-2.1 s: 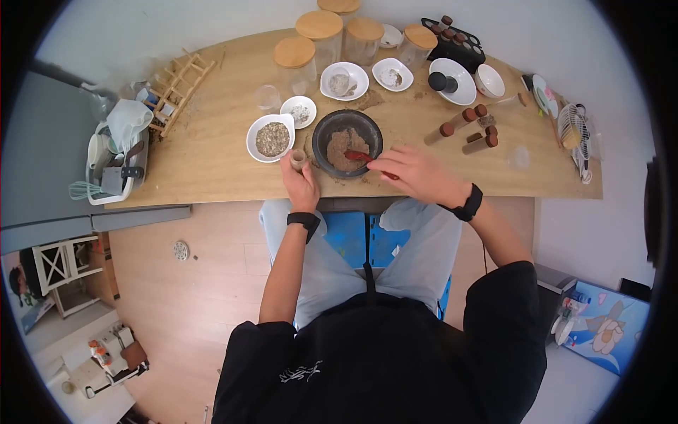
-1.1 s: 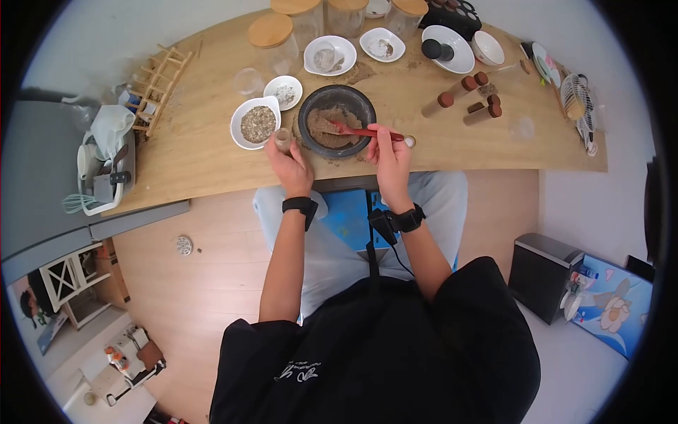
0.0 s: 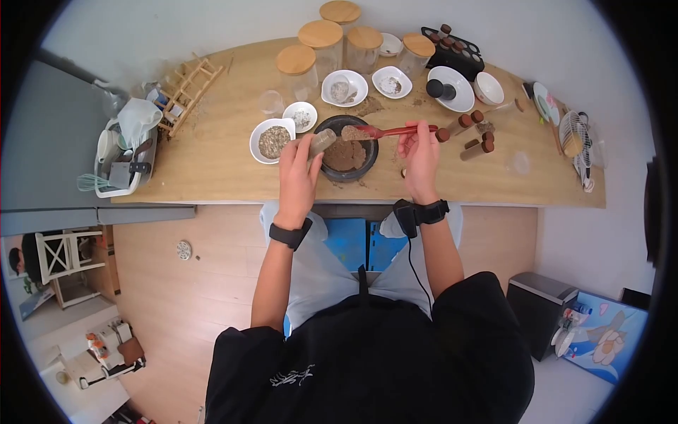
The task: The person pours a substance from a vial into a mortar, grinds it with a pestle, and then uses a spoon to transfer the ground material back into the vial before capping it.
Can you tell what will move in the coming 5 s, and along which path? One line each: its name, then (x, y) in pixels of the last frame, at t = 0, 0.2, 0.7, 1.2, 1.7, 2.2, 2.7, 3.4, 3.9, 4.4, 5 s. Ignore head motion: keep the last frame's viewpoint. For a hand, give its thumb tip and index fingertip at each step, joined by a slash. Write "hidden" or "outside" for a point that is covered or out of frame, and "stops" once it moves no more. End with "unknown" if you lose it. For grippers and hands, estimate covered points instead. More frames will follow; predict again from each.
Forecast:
red wooden spoon: (390, 131) (389, 127) (394, 90) (386, 88) (391, 88) (358, 149) (358, 160) (369, 153) (354, 168) (359, 158) (378, 142)
open glass vial: (320, 143) (327, 142) (342, 134) (343, 131) (339, 135) (318, 136) (279, 152) (294, 167) (297, 168) (289, 163) (308, 144)
left hand: (319, 154)/(311, 136) (327, 154)/(321, 134) (343, 147)/(333, 128) (346, 145)/(336, 128) (343, 146)/(333, 129) (331, 143)/(321, 131) (286, 156)/(280, 143) (303, 166)/(288, 154) (304, 167)/(288, 155) (299, 165)/(287, 154) (312, 156)/(303, 136)
right hand: (424, 122)/(406, 124) (423, 115)/(404, 118) (416, 66)/(401, 75) (401, 71)/(391, 79) (411, 72)/(398, 79) (367, 163)/(359, 152) (371, 173)/(359, 163) (383, 170)/(374, 160) (368, 177)/(362, 171) (386, 156)/(378, 153) (415, 138)/(397, 137)

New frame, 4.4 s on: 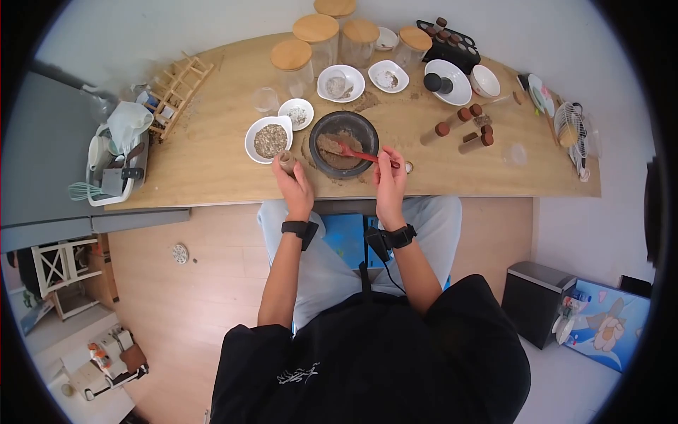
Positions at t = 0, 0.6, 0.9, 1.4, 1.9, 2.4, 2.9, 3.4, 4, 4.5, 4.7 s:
red wooden spoon: (359, 155) (378, 138) (385, 127) (388, 102) (395, 86) (388, 87) (392, 95) (389, 117) (363, 142) (364, 160) (366, 146)
open glass vial: (287, 162) (308, 142) (322, 138) (331, 136) (345, 126) (341, 126) (340, 130) (324, 138) (319, 150) (284, 162) (288, 166)
left hand: (297, 164)/(284, 153) (312, 154)/(302, 134) (323, 151)/(314, 129) (333, 149)/(326, 128) (347, 140)/(338, 120) (344, 139)/(337, 120) (341, 143)/(333, 126) (330, 151)/(318, 131) (311, 140)/(335, 132) (293, 162)/(285, 155) (297, 164)/(283, 154)
right hand: (387, 152)/(378, 149) (416, 133)/(398, 133) (426, 119)/(406, 120) (415, 80)/(399, 86) (420, 63)/(404, 71) (412, 70)/(396, 73) (419, 80)/(403, 84) (412, 102)/(400, 105) (374, 160)/(368, 149) (376, 171)/(369, 160) (380, 165)/(374, 154)

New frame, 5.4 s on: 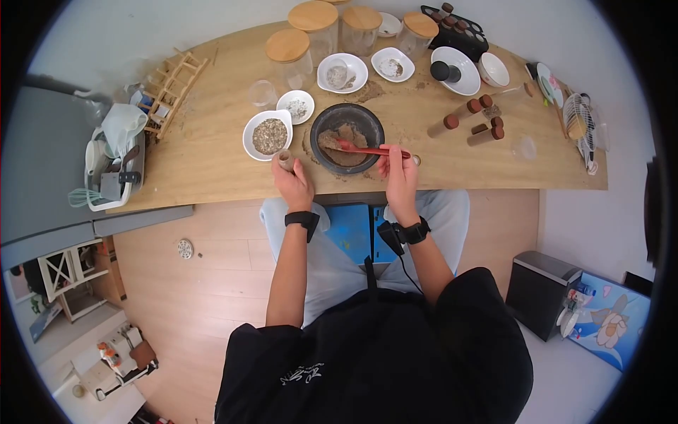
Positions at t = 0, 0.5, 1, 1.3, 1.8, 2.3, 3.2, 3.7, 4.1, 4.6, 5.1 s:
red wooden spoon: (366, 149) (368, 142) (389, 116) (388, 108) (406, 65) (398, 84) (374, 139) (363, 141) (366, 158) (360, 140) (362, 146)
open glass vial: (286, 161) (291, 150) (318, 133) (327, 129) (353, 114) (349, 116) (288, 155) (296, 156) (295, 163) stops
left hand: (294, 157)/(279, 151) (300, 155)/(288, 141) (323, 144)/(309, 124) (333, 142)/(320, 123) (358, 130)/(344, 111) (356, 129)/(342, 110) (282, 155)/(299, 148) (308, 151)/(298, 147) (306, 158)/(294, 153) stops
right hand: (393, 147)/(380, 145) (397, 137)/(383, 136) (429, 105)/(408, 108) (428, 93)/(408, 97) (430, 41)/(412, 51) (416, 82)/(405, 76) (386, 152)/(382, 143) (375, 158)/(368, 146) (373, 170)/(367, 161) (367, 153)/(361, 143) (372, 154)/(362, 148)

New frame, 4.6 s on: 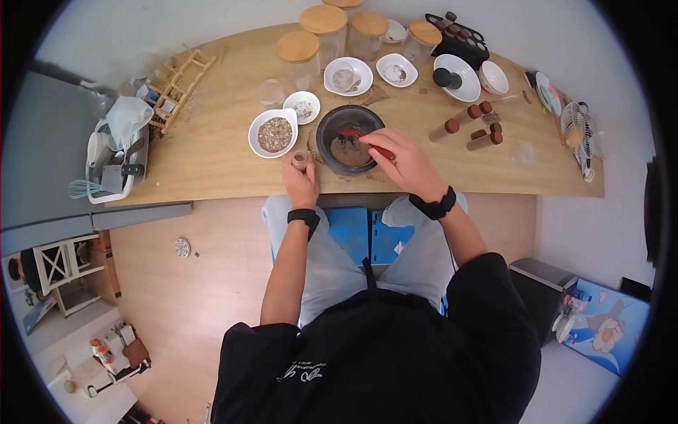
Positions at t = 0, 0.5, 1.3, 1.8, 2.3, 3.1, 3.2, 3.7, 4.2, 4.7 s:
red wooden spoon: (366, 140) (368, 146) (380, 160) (375, 147) (377, 155) (366, 155) (364, 152) (369, 150) (390, 129) (394, 122)
open glass vial: (300, 161) (299, 160) (298, 162) (298, 160) (299, 161) (297, 161) (298, 161) (284, 157) (317, 138) (335, 133)
left hand: (310, 155)/(293, 149) (308, 155)/(296, 152) (308, 154)/(296, 152) (308, 153)/(296, 152) (308, 155)/(290, 150) (307, 154)/(287, 149) (307, 154)/(287, 149) (298, 155)/(286, 147) (321, 150)/(309, 131) (338, 147)/(327, 127)
right hand: (372, 152)/(367, 143) (377, 153)/(367, 148) (392, 173)/(381, 163) (386, 159)/(379, 149) (389, 173)/(383, 164) (378, 157)/(372, 155) (381, 154)/(376, 154) (392, 149)/(382, 149) (425, 124)/(407, 125) (428, 108)/(410, 115)

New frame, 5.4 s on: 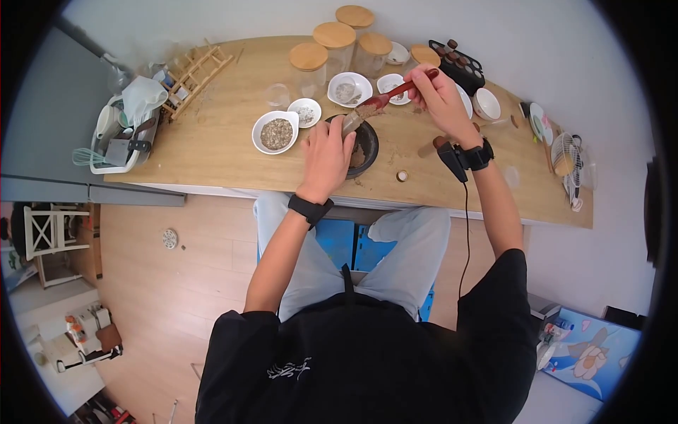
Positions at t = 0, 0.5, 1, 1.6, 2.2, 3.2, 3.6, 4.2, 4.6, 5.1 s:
red wooden spoon: (397, 91) (396, 96) (363, 140) (350, 145) (357, 140) (366, 158) (368, 156) (364, 139) (363, 168) (360, 161)
open glass vial: (350, 124) (348, 125) (283, 149) (291, 157) stops
left hand: (352, 137)/(343, 119) (351, 137)/(342, 119) (295, 150)/(284, 138) (299, 157)/(285, 146) (299, 156)/(283, 146) (300, 156)/(286, 145) stops
right hand: (414, 73)/(405, 82) (415, 82)/(405, 87) (370, 148)/(367, 142) (350, 149)/(352, 142) (358, 146)/(360, 142) (376, 163)/(371, 155) (376, 163)/(371, 155) (374, 148)/(369, 139) (367, 178)/(365, 171) (380, 158)/(368, 159)

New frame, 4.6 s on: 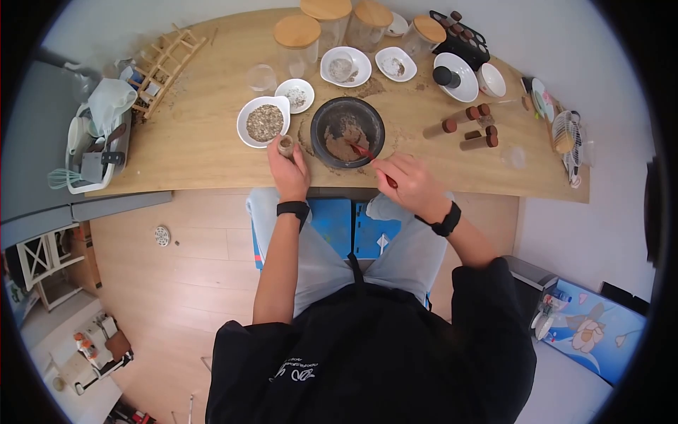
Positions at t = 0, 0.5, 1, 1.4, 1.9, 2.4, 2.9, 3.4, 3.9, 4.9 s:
red wooden spoon: (373, 163) (366, 152) (368, 148) (380, 134) (395, 112) (423, 91) (412, 109) (367, 141) (366, 144) (374, 163)
open glass vial: (286, 147) (287, 145) (276, 141) (311, 132) (328, 125) (354, 111) (328, 121) (293, 143) (285, 146) (283, 145)
left hand: (295, 144)/(279, 135) (298, 143)/(278, 134) (289, 143)/(272, 131) (316, 143)/(309, 119) (330, 139)/(327, 114) (355, 127)/(345, 104) (333, 134)/(322, 110) (298, 145)/(284, 128) (298, 141)/(279, 135) (296, 141)/(274, 133)
right hand: (377, 175)/(376, 167) (389, 148)/(375, 149) (389, 148)/(382, 143) (409, 133)/(392, 129) (430, 105)/(413, 105) (439, 90)/(426, 86) (435, 115)/(425, 108) (384, 131)/(377, 132) (376, 138)/(376, 134) (384, 182)/(379, 169)

